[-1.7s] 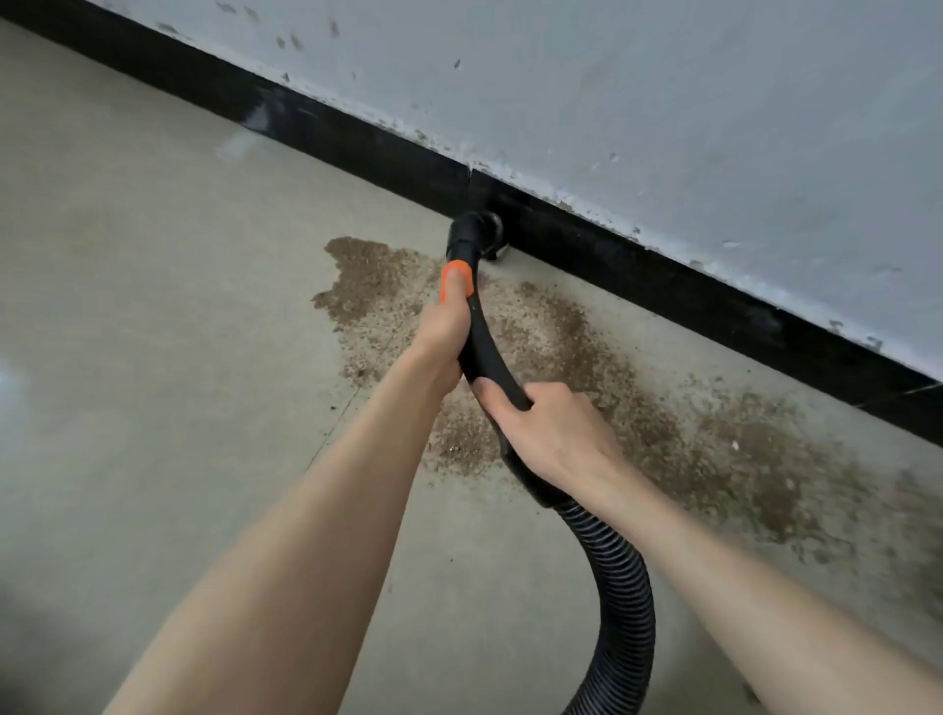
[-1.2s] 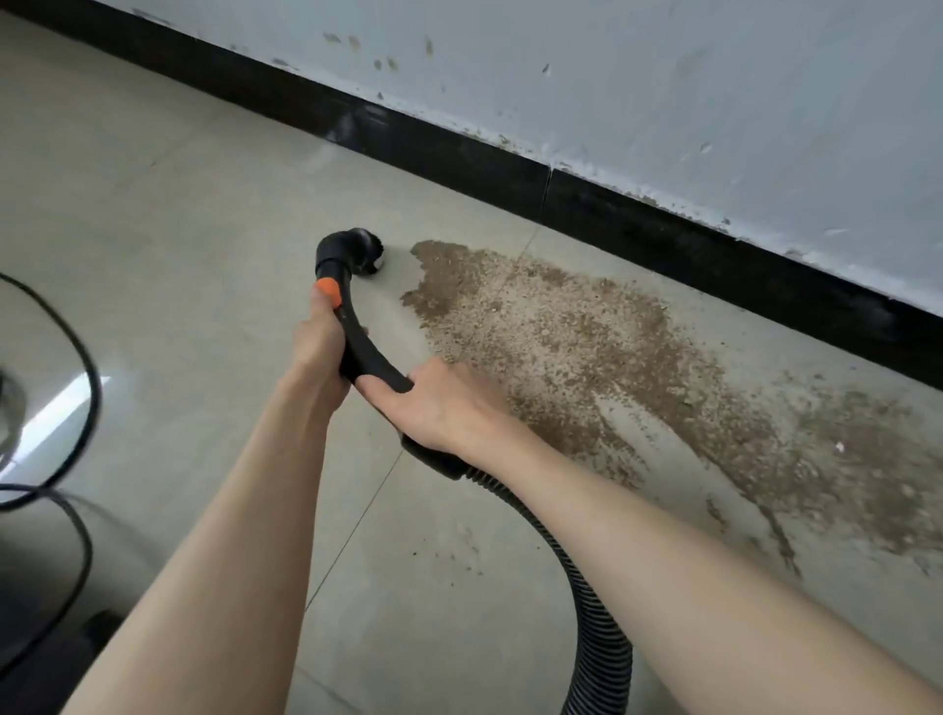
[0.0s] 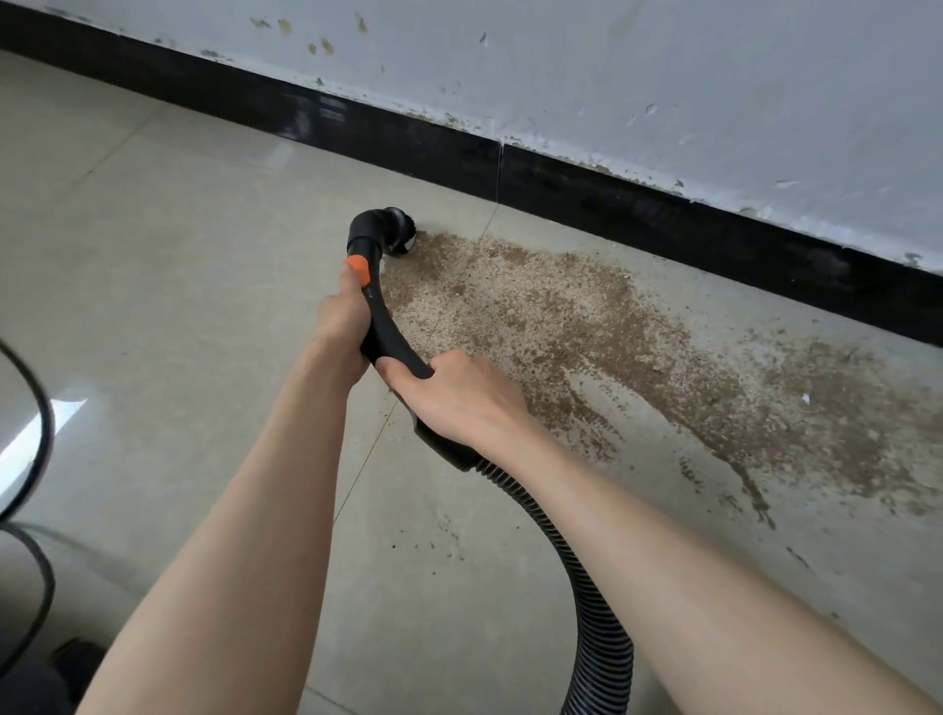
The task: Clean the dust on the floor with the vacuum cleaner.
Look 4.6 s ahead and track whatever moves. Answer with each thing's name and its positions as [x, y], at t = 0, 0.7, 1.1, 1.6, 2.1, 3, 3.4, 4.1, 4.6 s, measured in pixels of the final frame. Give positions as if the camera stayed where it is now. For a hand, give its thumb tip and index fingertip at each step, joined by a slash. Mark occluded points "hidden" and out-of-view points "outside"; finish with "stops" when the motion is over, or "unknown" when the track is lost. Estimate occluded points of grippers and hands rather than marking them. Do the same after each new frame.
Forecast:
black vacuum hose with handle and brush nozzle: [393, 343] [429, 343] [455, 343] [508, 350] [461, 336] [586, 370] [540, 362] [349, 445] [388, 436]
left hand: [355, 263]/[372, 298] [394, 258]/[409, 295] [424, 256]/[433, 294] [477, 260]/[482, 299] [423, 257]/[436, 293] [557, 280]/[562, 319] [502, 269]/[525, 309] [275, 361]/[313, 386] [328, 353]/[355, 381]
right hand: [377, 354]/[428, 397] [419, 352]/[467, 401] [449, 353]/[490, 408] [505, 365]/[543, 422] [459, 348]/[503, 400] [582, 382]/[614, 436] [536, 375]/[571, 429] [340, 479]/[412, 495] [379, 468]/[448, 498]

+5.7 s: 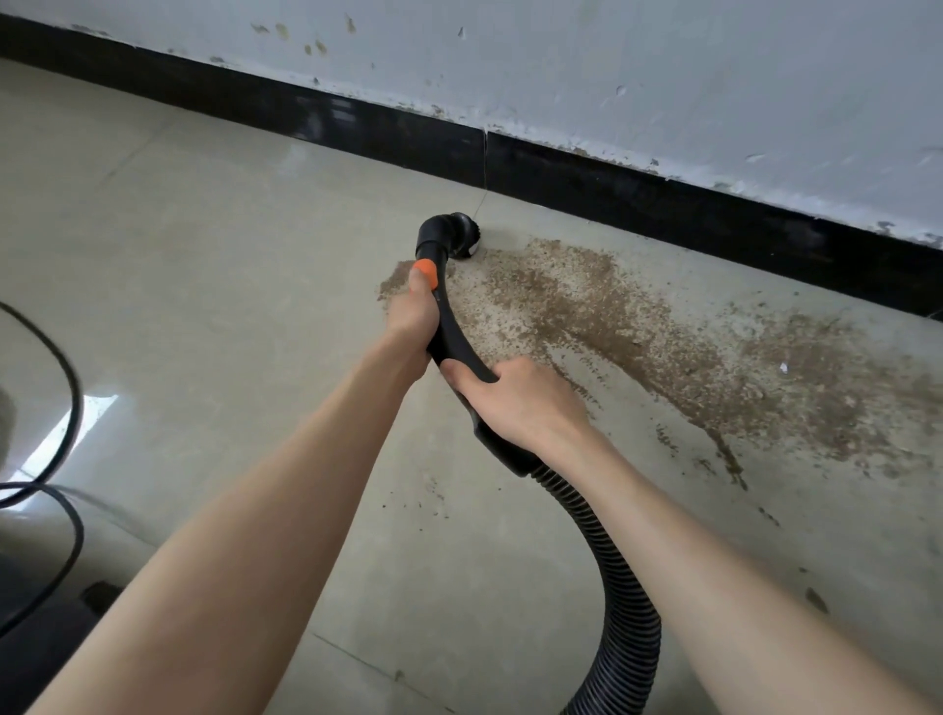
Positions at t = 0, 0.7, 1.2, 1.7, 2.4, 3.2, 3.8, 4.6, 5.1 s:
black vacuum hose with handle and brush nozzle: [457, 348] [516, 341] [400, 358] [367, 458] [404, 396] [490, 390] [550, 357] [456, 375] [434, 518]
left hand: [416, 268]/[434, 295] [490, 257]/[502, 295] [363, 266]/[381, 300] [312, 373]/[345, 399] [363, 313]/[384, 347] [461, 302]/[478, 339] [531, 267]/[540, 310] [406, 266]/[431, 304] [355, 430]/[382, 440]
right hand: [443, 357]/[481, 406] [502, 349]/[533, 400] [388, 373]/[443, 416] [362, 488]/[430, 514] [397, 413]/[455, 454] [493, 409]/[538, 458] [544, 368]/[567, 425] [450, 394]/[491, 450] [451, 560]/[527, 589]

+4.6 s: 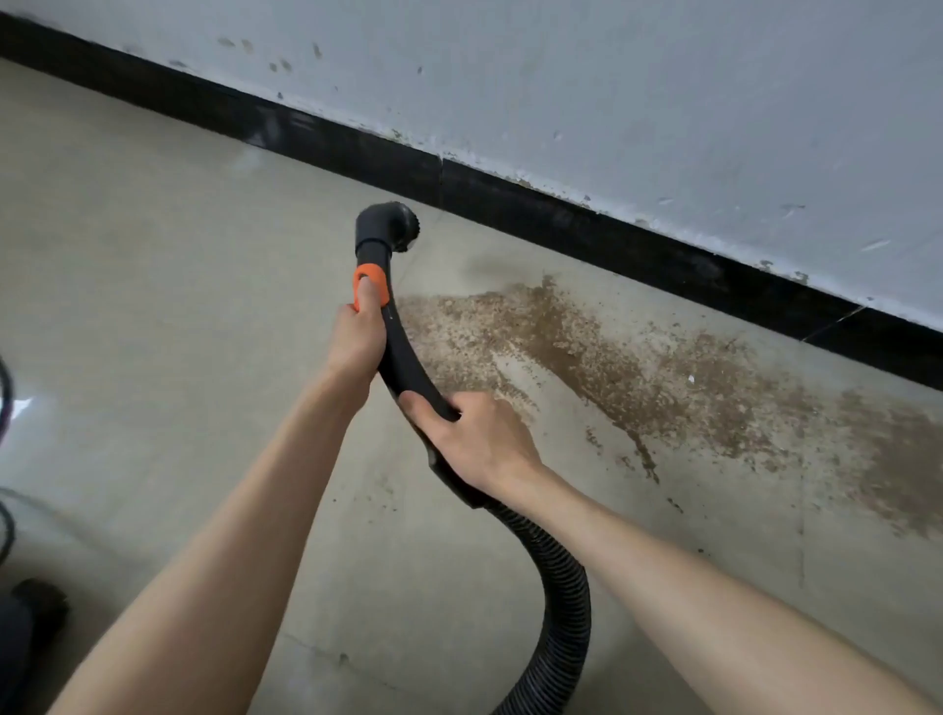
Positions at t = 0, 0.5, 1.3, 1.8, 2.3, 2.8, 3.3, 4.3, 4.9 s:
black vacuum hose with handle and brush nozzle: [407, 376] [382, 503] [393, 510] [396, 435] [403, 400] [396, 514] [441, 513] [447, 415] [447, 580]
left hand: [364, 276]/[386, 311] [310, 424]/[335, 435] [335, 440]/[360, 452] [355, 361]/[373, 391] [376, 327]/[388, 359] [341, 438]/[359, 455] [394, 432]/[414, 454] [416, 336]/[424, 365] [387, 485]/[408, 503]
right hand: [400, 390]/[436, 442] [395, 534]/[463, 560] [403, 547]/[463, 567] [394, 457]/[455, 490] [400, 416]/[453, 454] [410, 545]/[471, 564] [454, 547]/[508, 570] [450, 432]/[504, 467] [463, 623]/[523, 641]

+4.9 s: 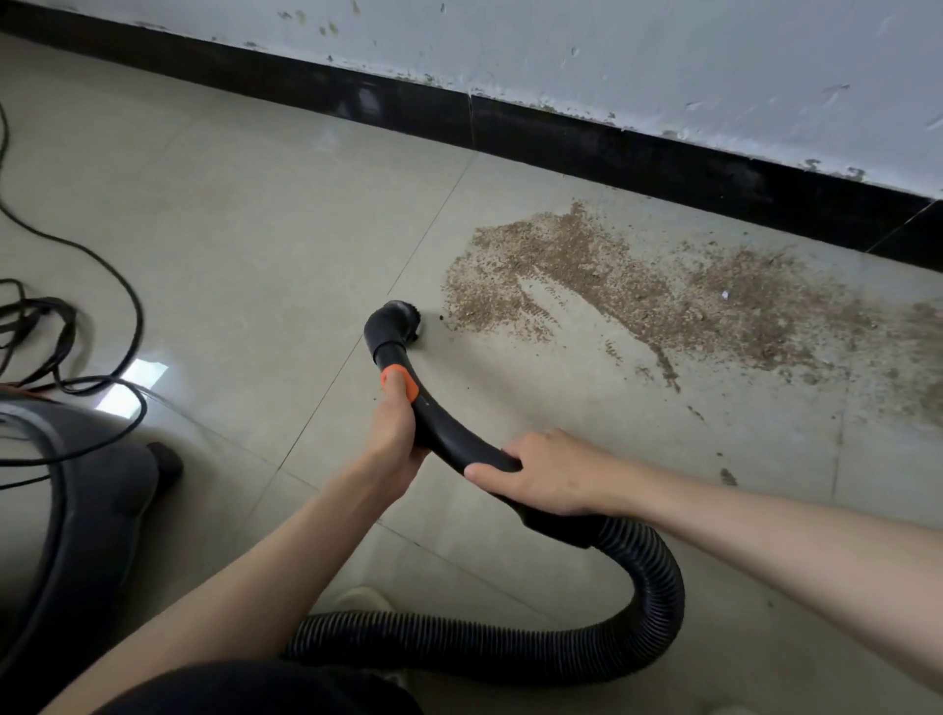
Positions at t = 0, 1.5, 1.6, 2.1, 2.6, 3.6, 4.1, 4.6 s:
black vacuum hose with handle and brush nozzle: [454, 442] [489, 317] [492, 309] [484, 344] [449, 477] [477, 502] [518, 513] [476, 490]
left hand: [408, 368]/[429, 391] [467, 267]/[487, 293] [472, 259]/[491, 286] [451, 278]/[464, 304] [380, 405]/[401, 424] [406, 439]/[428, 454] [456, 436]/[481, 461] [416, 424]/[440, 444]
right hand: [459, 463]/[514, 488] [478, 320]/[515, 361] [480, 313]/[517, 351] [472, 348]/[510, 374] [439, 495]/[486, 499] [459, 515]/[496, 530] [499, 527]/[542, 546] [456, 505]/[500, 519]

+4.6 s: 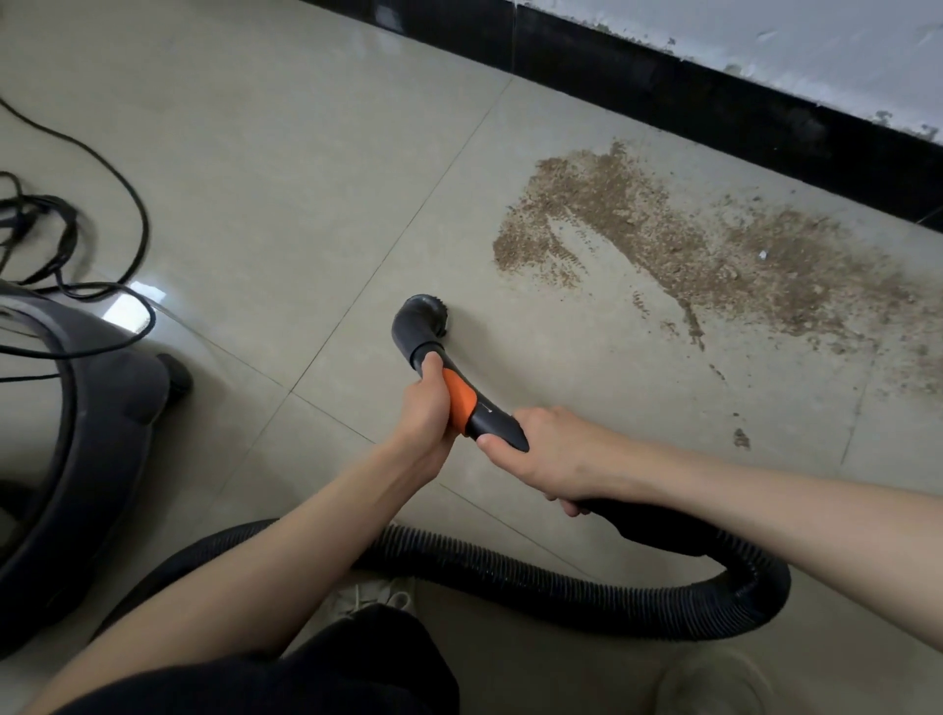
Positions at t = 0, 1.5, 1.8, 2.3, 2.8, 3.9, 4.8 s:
black vacuum hose with handle and brush nozzle: [495, 425] [465, 129] [451, 122] [447, 224] [408, 241] [410, 226] [366, 299]
left hand: [436, 356]/[459, 379] [457, 23]/[473, 76] [485, 39]/[484, 89] [469, 124]/[473, 169] [440, 140]/[446, 182] [426, 180]/[434, 222] [398, 235]/[394, 268]
right hand: [477, 435]/[519, 453] [445, 165]/[457, 178] [408, 136]/[410, 143] [414, 262]/[427, 275] [376, 293]/[382, 295] [381, 363]/[379, 355] [417, 198]/[407, 210]

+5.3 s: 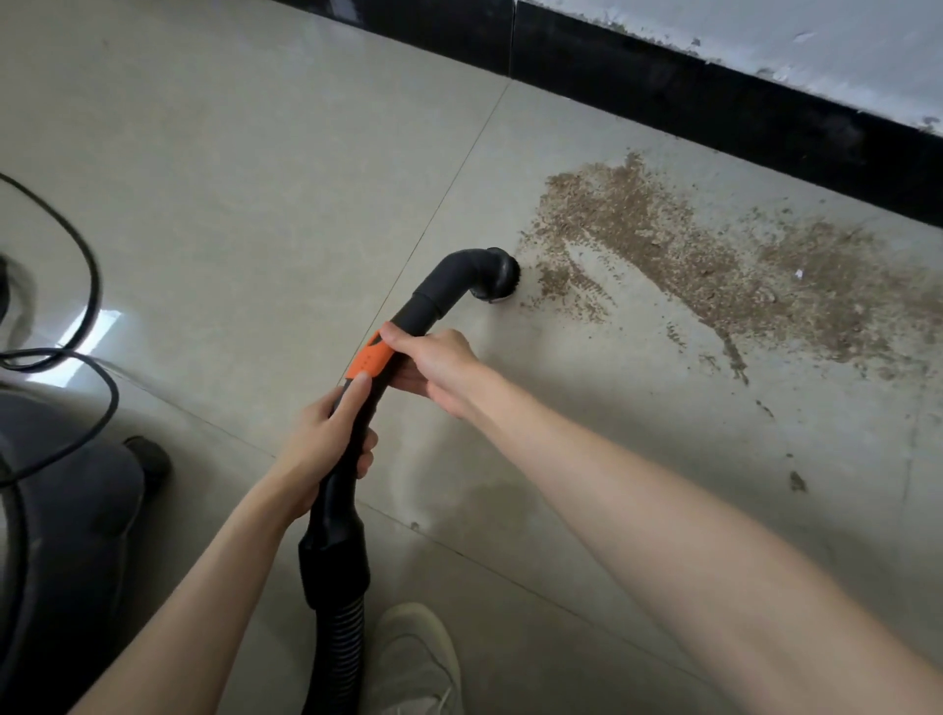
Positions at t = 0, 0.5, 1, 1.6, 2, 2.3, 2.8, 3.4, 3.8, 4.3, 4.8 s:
black vacuum hose with handle and brush nozzle: [351, 439] [351, 442] [331, 472] [349, 473] [368, 405] [389, 364] [431, 299] [502, 228] [551, 242] [644, 264] [622, 254]
left hand: [370, 372]/[375, 407] [386, 349]/[388, 394] [362, 374]/[365, 420] [377, 377]/[382, 421] [395, 307]/[394, 352] [416, 271]/[417, 317] [465, 207]/[459, 256] [535, 139]/[522, 194] [571, 157]/[564, 211] [658, 176]/[649, 236] [628, 145]/[626, 210]
right hand: [380, 332]/[386, 348] [396, 329]/[399, 345] [371, 347]/[383, 367] [390, 351]/[399, 369] [403, 282]/[415, 306] [425, 252]/[436, 280] [472, 187]/[478, 220] [531, 217]/[520, 233] [541, 274]/[532, 299] [648, 289]/[644, 326] [630, 282]/[652, 330]

